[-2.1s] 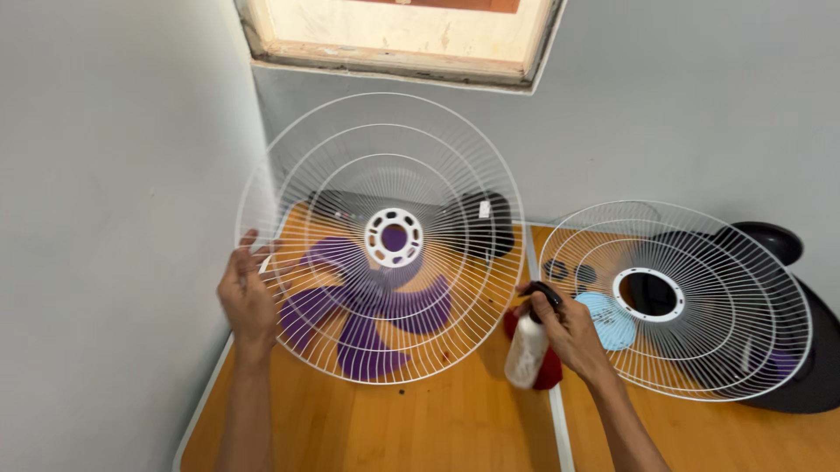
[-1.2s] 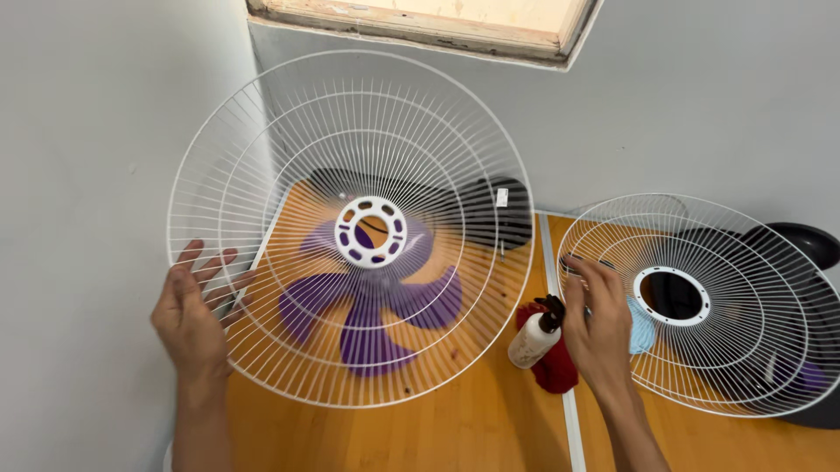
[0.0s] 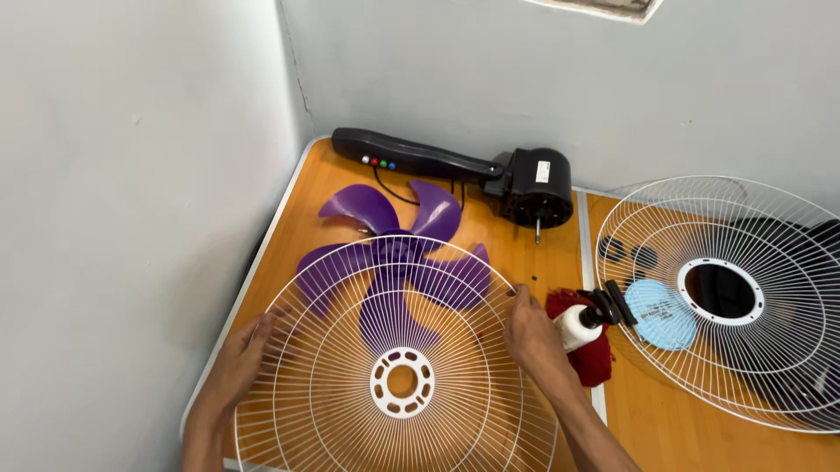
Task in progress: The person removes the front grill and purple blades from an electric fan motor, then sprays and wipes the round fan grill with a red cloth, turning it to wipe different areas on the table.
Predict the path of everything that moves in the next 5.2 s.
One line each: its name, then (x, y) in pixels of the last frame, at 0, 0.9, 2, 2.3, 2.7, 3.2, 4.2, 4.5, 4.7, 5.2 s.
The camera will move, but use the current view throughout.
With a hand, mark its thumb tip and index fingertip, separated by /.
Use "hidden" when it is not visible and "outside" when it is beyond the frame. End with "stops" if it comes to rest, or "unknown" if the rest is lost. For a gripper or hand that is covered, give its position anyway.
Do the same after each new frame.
white wire fan grill with slotted hub: (402, 382) (408, 383) (408, 383) (408, 383) (408, 383) (408, 383) (393, 321) (405, 295) (406, 305) (402, 309)
purple fan blades: (395, 252) (400, 252) (458, 63) (454, 72) (454, 86) (446, 89) stops
left hand: (270, 311)/(284, 315) (331, 199)/(329, 199) outside outside (388, 12)/(388, 10) (362, 43)/(331, 26) (258, 288)/(248, 280) (259, 264)/(269, 267) (266, 273)/(276, 278) (387, 242)/(382, 230)
right hand: (516, 308)/(517, 292) (464, 216)/(468, 214) (563, 28)/(565, 28) (548, 49)/(548, 49) (544, 65)/(546, 60) (536, 107)/(541, 100) (518, 240)/(506, 225) (517, 220)/(506, 205) (515, 231)/(504, 217) (536, 232)/(533, 219)

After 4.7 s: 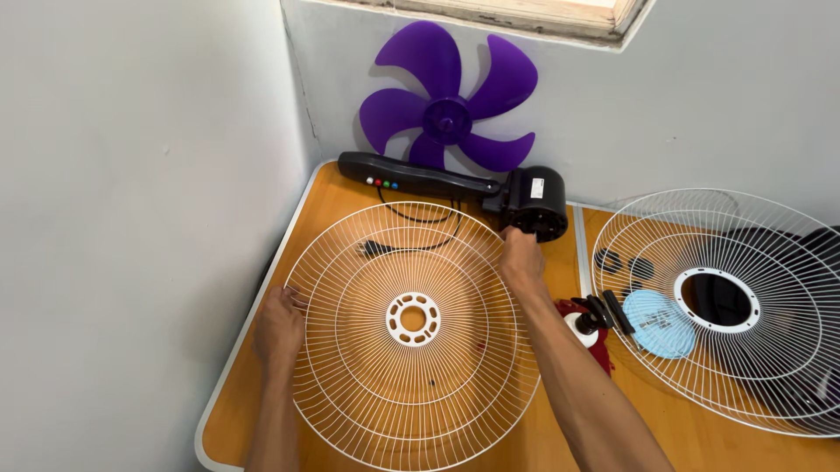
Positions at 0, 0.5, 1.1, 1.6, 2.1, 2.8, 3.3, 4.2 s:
white wire fan grill with slotted hub: (413, 319) (410, 321) (410, 321) (410, 321) (410, 321) (410, 321) (416, 328) (438, 334)
white spray bottle with black trigger: (580, 329) (580, 329) (580, 329) (580, 329) (567, 329) (632, 363) stops
red cloth: (595, 346) (595, 346) (565, 357) (566, 347) (646, 253) (596, 255) (511, 324) (481, 253)
left hand: (284, 289)/(293, 294) (396, 258)/(391, 248) (554, 302)/(568, 297) (567, 296)/(572, 291) (580, 358)/(572, 302) (596, 368)/(589, 321) (294, 301)/(295, 314) (432, 374)/(403, 291)
right hand: (514, 247)/(503, 234) (531, 247)/(528, 236) (577, 335)/(575, 319) (587, 326)/(585, 312) (696, 241)/(700, 220) (634, 245)/(639, 222) (524, 310)/(526, 297) (492, 254)/(495, 241)

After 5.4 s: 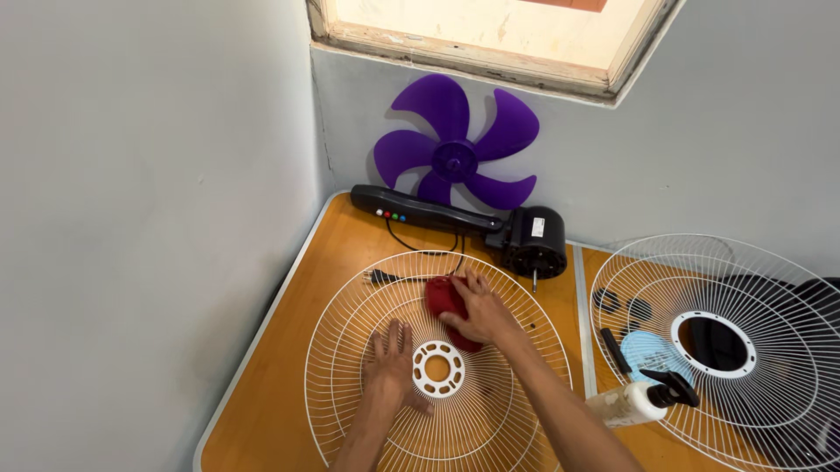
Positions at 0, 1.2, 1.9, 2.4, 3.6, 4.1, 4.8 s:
red cloth: (449, 308) (450, 283) (464, 304) (428, 270) (424, 334) (441, 318) (444, 323)
left hand: (430, 418)/(404, 324) (430, 416)/(403, 322) (443, 428)/(390, 346) (421, 428)/(395, 332) (418, 424)/(394, 341) (421, 423)/(394, 329) (421, 425)/(393, 332)
right hand: (445, 310)/(458, 280) (470, 296)/(456, 278) (486, 323)/(472, 299) (448, 299)/(428, 262) (440, 357)/(422, 329) (467, 347)/(441, 317) (469, 353)/(446, 321)

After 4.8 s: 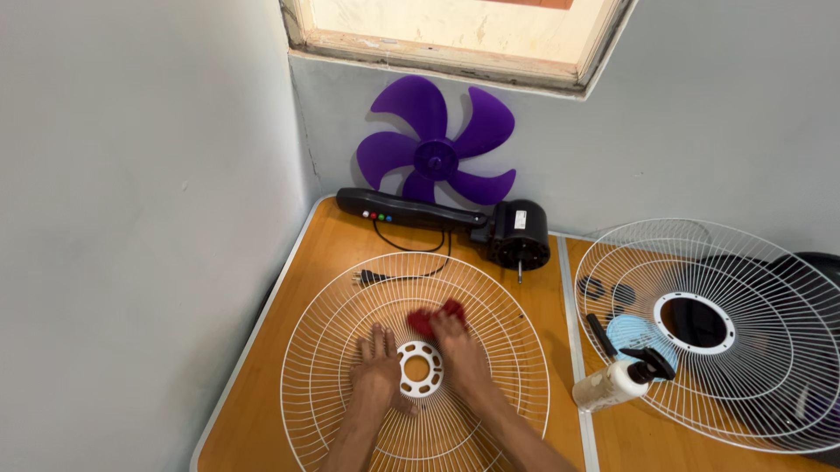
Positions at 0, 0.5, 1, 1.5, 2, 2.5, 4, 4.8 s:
red cloth: (436, 319) (461, 281) (432, 311) (402, 275) (491, 299) (420, 276) (521, 339) (472, 292)
left hand: (418, 419)/(386, 330) (434, 415)/(387, 334) (408, 429)/(402, 331) (408, 428)/(402, 331) (407, 430)/(402, 332) (429, 418)/(414, 323) stops
right hand: (461, 346)/(438, 316) (480, 306)/(463, 277) (462, 328)/(437, 308) (411, 295)/(387, 278) (500, 322)/(478, 296) (429, 299)/(408, 277) (523, 369)/(522, 335) (479, 306)/(467, 287)

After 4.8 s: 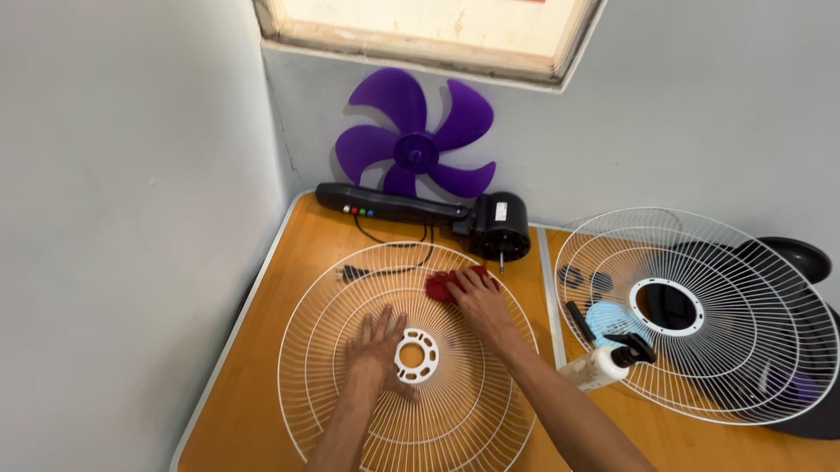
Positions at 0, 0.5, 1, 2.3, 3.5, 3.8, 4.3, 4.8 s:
red cloth: (457, 283) (464, 295) (489, 375) (412, 349) (368, 335) (399, 361) (354, 341) (385, 383)
left hand: (412, 406)/(401, 313) (412, 406)/(402, 313) (415, 403)/(403, 312) (436, 359)/(438, 328) (382, 350)/(380, 319) (407, 377)/(404, 339) (379, 351)/(368, 326) (431, 392)/(394, 359)
right hand: (463, 298)/(451, 279) (475, 313)/(468, 290) (497, 404)/(488, 374) (457, 365)/(447, 306) (458, 397)/(452, 308) (458, 396)/(451, 308) (452, 398)/(453, 310) (437, 307)/(422, 291)

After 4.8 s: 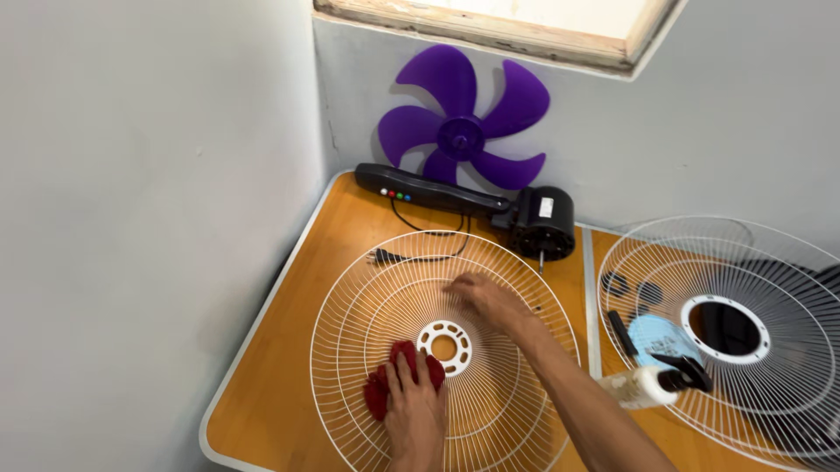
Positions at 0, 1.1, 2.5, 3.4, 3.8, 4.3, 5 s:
white wire fan grill with slotted hub: (444, 347) (433, 340) (432, 341) (432, 340) (433, 341) (432, 342) (431, 335)
red cloth: (402, 376) (413, 233) (419, 237) (430, 252) (348, 288) (364, 267) (361, 268)
left hand: (448, 390)/(412, 352) (415, 257)/(426, 225) (420, 263)/(443, 237) (418, 285)/(449, 260) (350, 318)/(356, 286) (362, 296)/(375, 264) (362, 296)/(372, 266)
right hand: (459, 304)/(445, 286) (471, 370)/(471, 307) (472, 362)/(473, 303) stops

